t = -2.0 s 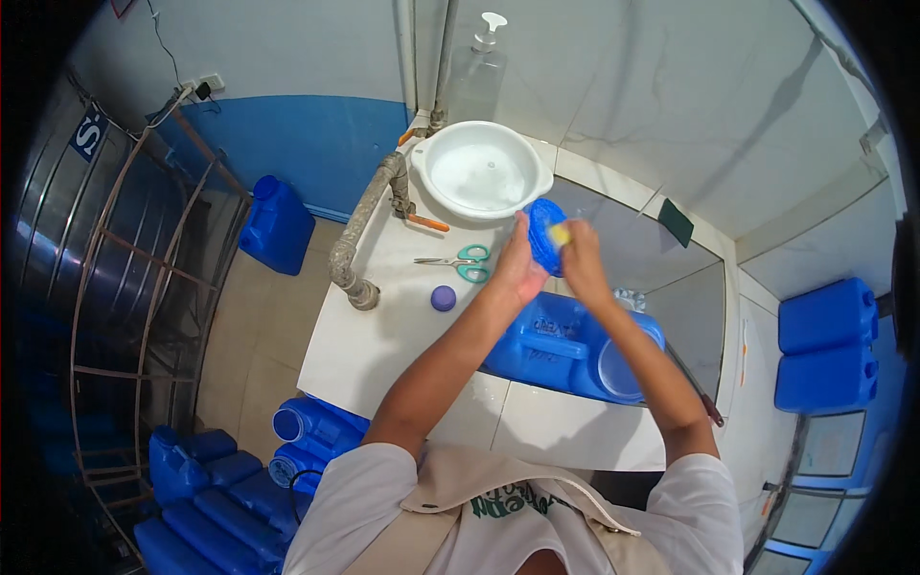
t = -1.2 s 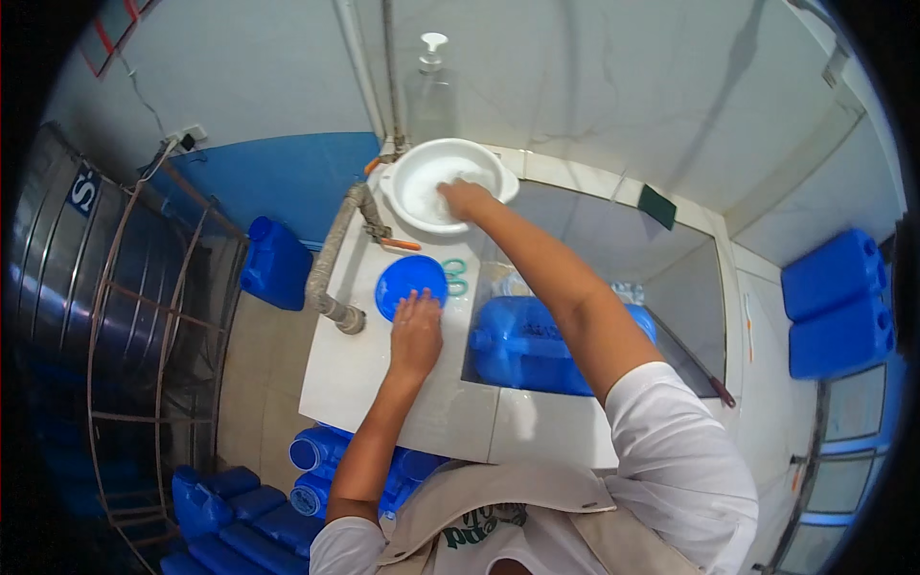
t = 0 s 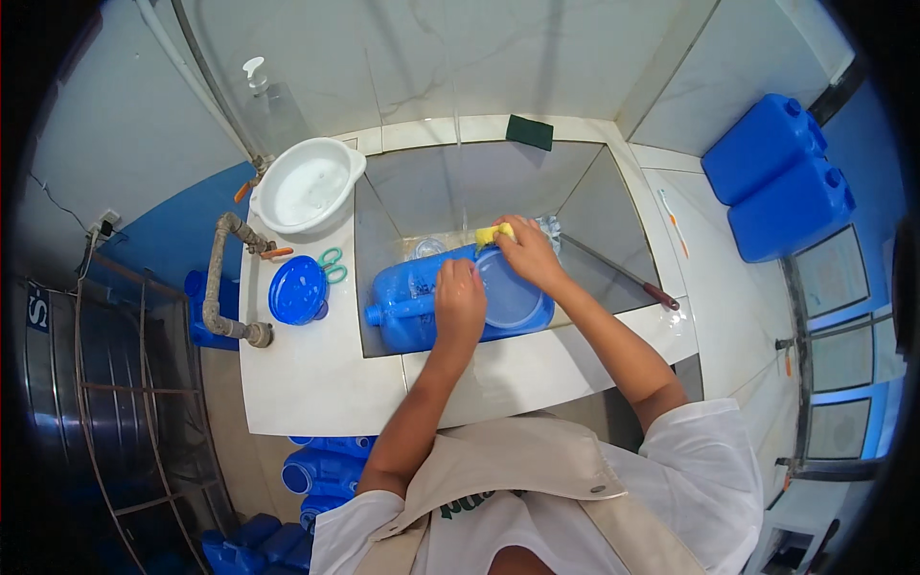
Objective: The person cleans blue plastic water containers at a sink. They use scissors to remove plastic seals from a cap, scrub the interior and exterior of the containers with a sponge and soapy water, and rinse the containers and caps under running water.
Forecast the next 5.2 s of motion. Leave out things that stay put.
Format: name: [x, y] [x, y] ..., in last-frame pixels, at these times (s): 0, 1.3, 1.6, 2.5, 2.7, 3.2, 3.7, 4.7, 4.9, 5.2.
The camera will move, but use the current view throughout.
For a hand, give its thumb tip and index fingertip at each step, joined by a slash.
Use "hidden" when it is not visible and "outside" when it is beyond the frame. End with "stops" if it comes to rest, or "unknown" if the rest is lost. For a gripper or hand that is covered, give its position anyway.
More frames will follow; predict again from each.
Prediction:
blue wide-mouth water container: [453, 302] [467, 295] [480, 246] [452, 252] [461, 254] [441, 263] [492, 242] [515, 237] [511, 238] [507, 244]
yellow sponge: [493, 233] [476, 279] [512, 151] [463, 288] [491, 215] [494, 239] [520, 193] [494, 168] [547, 183] [508, 190]
translucent round inner lid: [510, 292] [295, 285] stops
left hand: [474, 268]/[468, 264] [385, 282]/[368, 262] [467, 238]/[440, 234] [386, 237]/[382, 261] [387, 245]/[384, 270] [380, 251]/[378, 274] [456, 247]/[440, 255] [481, 218]/[466, 194] [476, 227]/[461, 205] [469, 256]/[459, 226]
right hand: [501, 238]/[496, 228] [481, 277]/[468, 276] [508, 160]/[509, 169] [461, 284]/[453, 275] [478, 236]/[475, 231] [486, 245]/[489, 240] [514, 184]/[504, 191] [508, 162]/[509, 162] [543, 174]/[530, 179] [493, 196]/[486, 201]

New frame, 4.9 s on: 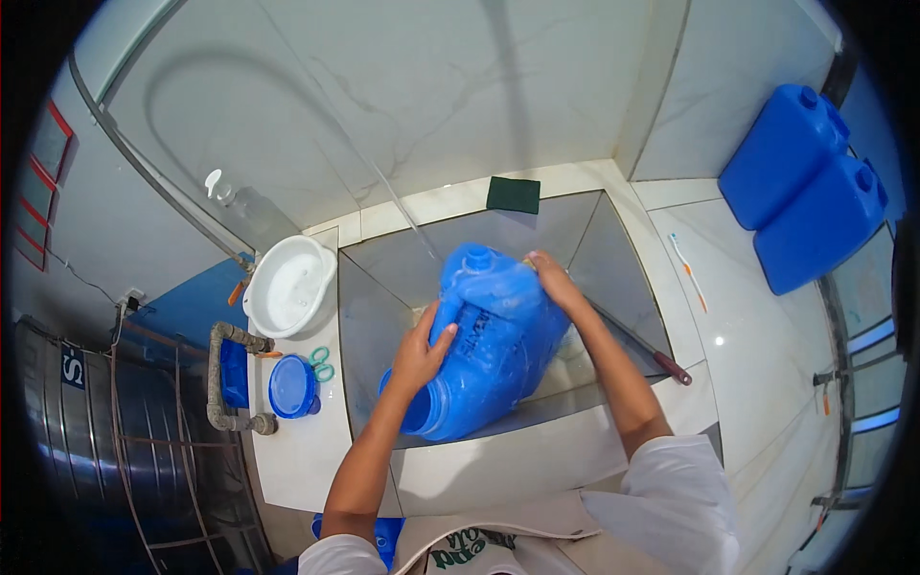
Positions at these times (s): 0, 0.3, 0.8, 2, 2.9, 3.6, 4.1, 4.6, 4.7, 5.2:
blue wide-mouth water container: [482, 341] [480, 348] [444, 349] [479, 329] [481, 340] [505, 343] [475, 334] [466, 331] [459, 326] [454, 334]
yellow sponge: [530, 259] [491, 271] [439, 287] [512, 233] hidden [567, 266] [421, 279] [297, 292] stops
left hand: [450, 326]/[436, 301] [446, 356]/[435, 324] [376, 316]/[371, 309] [457, 324]/[429, 320] [475, 338]/[462, 321] [517, 354]/[510, 338] [460, 336]/[453, 318] [429, 314]/[416, 314] [425, 313]/[414, 318] [413, 321]/[405, 325]
right hand: [523, 251]/[513, 256] [483, 272]/[479, 276] [451, 304]/[453, 281] [518, 244]/[507, 232] [458, 302]/[486, 302] [590, 225]/[559, 224] [507, 313]/[511, 294] [372, 228]/[379, 227] [403, 222]/[404, 224] [394, 216]/[392, 224]

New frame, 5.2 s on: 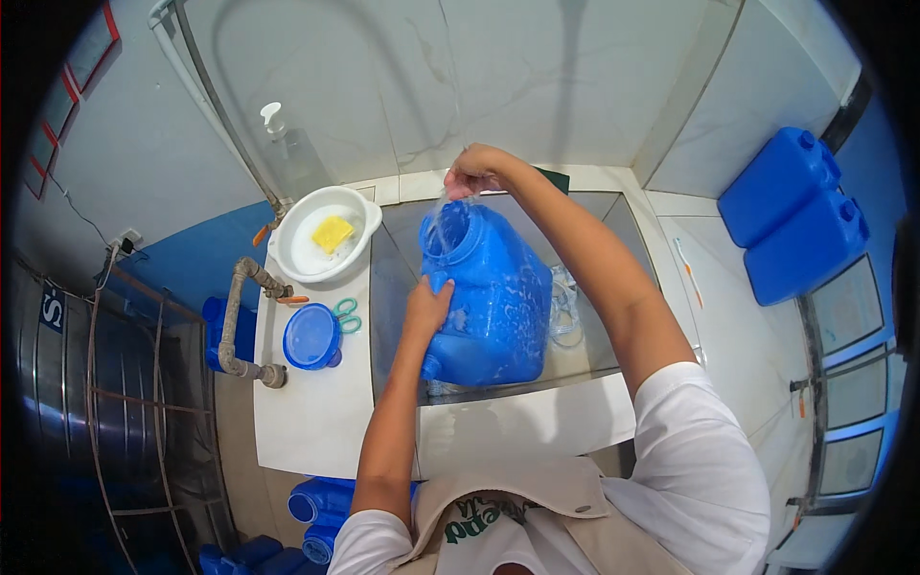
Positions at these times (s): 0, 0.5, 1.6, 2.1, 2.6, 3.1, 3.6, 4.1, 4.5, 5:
blue wide-mouth water container: [486, 299] [495, 295] [532, 286] [572, 321] [572, 326] [576, 327] [547, 316] [496, 292] [479, 307] [499, 284]
orange and white toothbrush: [689, 273] [689, 273] [687, 258] [682, 322] [652, 342] [675, 328] [696, 270] [683, 278] stops
left hand: [450, 281]/[437, 286] [457, 271]/[440, 269] [525, 267]/[506, 260] [594, 345]/[585, 329] [597, 350]/[589, 336] [598, 348]/[590, 334] [564, 325]/[547, 313] [469, 263]/[447, 270] [435, 290]/[424, 301] [475, 242]/[460, 227]
right hand: [453, 178]/[449, 185] [466, 180]/[459, 188] [685, 269]/[687, 266] [697, 330]/[690, 325] [650, 351]/[645, 345] [678, 335]/[681, 336] [706, 287]/[699, 298] [512, 180]/[506, 182] [463, 194]/[464, 203] [459, 183]/[455, 188]

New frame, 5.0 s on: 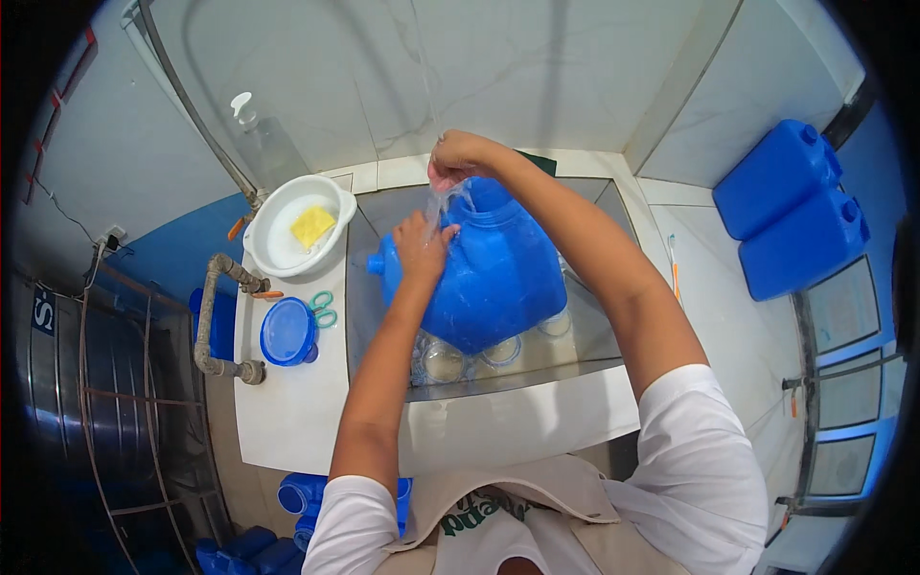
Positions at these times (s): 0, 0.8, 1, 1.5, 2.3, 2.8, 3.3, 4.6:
blue wide-mouth water container: [482, 273] [485, 277] [475, 290] [486, 289] [475, 282] [475, 314] [463, 321] [335, 302]
teal-handled scissors: [321, 310] [321, 310] [321, 310] [321, 310] [321, 310] [326, 305] [435, 187] [590, 266]
left hand: [457, 229]/[441, 213] [456, 247]/[443, 249] [425, 278]/[416, 281] [426, 268]/[422, 251] [445, 262]/[438, 247] [460, 322]/[448, 308] [438, 329]/[428, 313] [172, 287]/[163, 271]
right hand: [439, 166]/[434, 172] [443, 157]/[445, 169] [443, 167]/[447, 176] [430, 166]/[425, 173] [440, 179]/[443, 179] [337, 310]/[336, 300] [429, 187]/[440, 192] [585, 254]/[580, 234]

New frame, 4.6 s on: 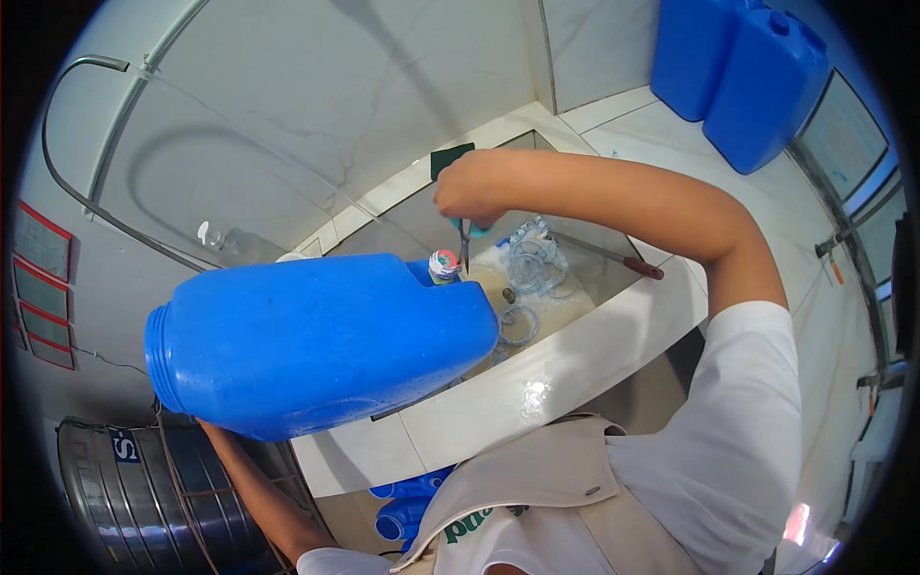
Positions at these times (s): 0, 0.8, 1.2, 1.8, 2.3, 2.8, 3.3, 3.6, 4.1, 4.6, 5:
blue wide-mouth water container: [328, 345] [336, 342] [336, 341] [334, 342] [369, 332] [431, 290] [448, 278] [432, 275] [452, 280] [325, 270] [313, 289]
teal-handled scissors: [466, 237] [511, 257] [498, 259] [489, 258] [468, 230] [570, 143] [600, 160] stops
left hand: [206, 377]/[197, 369] [201, 380]/[193, 373] [202, 386]/[195, 380] [209, 393]/[202, 388] [256, 363]/[250, 357] [389, 312]/[374, 309] [411, 267]/[405, 276] [400, 252]/[385, 249] [394, 289]/[410, 289] [353, 379]/[371, 364] [307, 425]/[323, 405]
right hand: [490, 221]/[480, 206] [532, 266]/[535, 245] [523, 270]/[526, 252] [515, 267]/[521, 252] [466, 227]/[470, 229] [573, 149]/[581, 151] [368, 204]/[370, 209] [354, 203]/[353, 212] [421, 260]/[395, 237] [242, 161]/[242, 140] [263, 162]/[277, 140]

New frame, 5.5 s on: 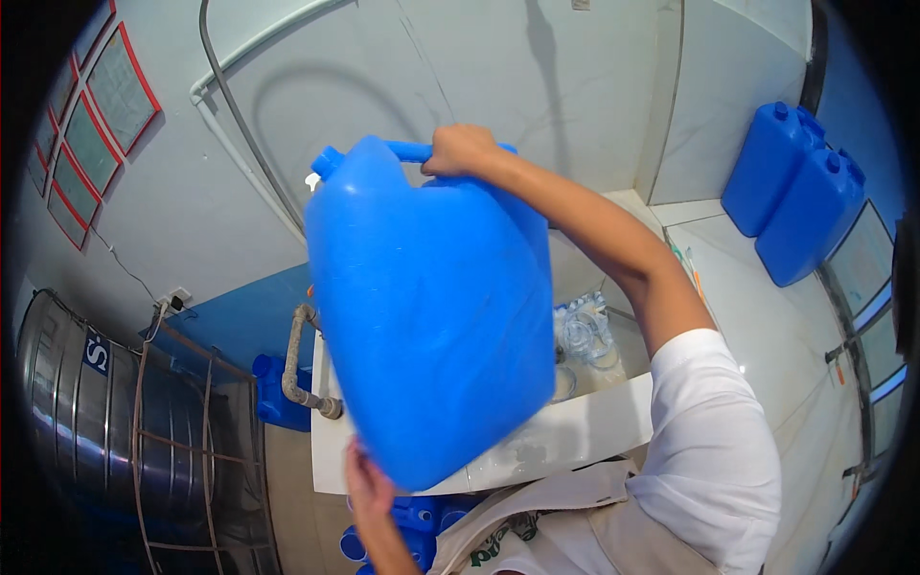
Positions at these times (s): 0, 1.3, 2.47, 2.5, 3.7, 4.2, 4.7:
blue wide-mouth water container: [431, 309] [406, 305] [549, 228] [558, 229] [517, 326] [516, 313] [494, 296]
left hand: [341, 436]/[358, 422] [326, 435]/[345, 419] [597, 109]/[557, 96] [572, 112]/[535, 102] [492, 313]/[474, 308] [505, 269]/[494, 277] [435, 360]/[451, 361]
right hand: [429, 165]/[443, 154] [421, 164]/[437, 153] [604, 267]/[591, 263] [612, 262]/[599, 258] [479, 215]/[472, 220] [504, 262]/[495, 245] [466, 230]/[458, 202]

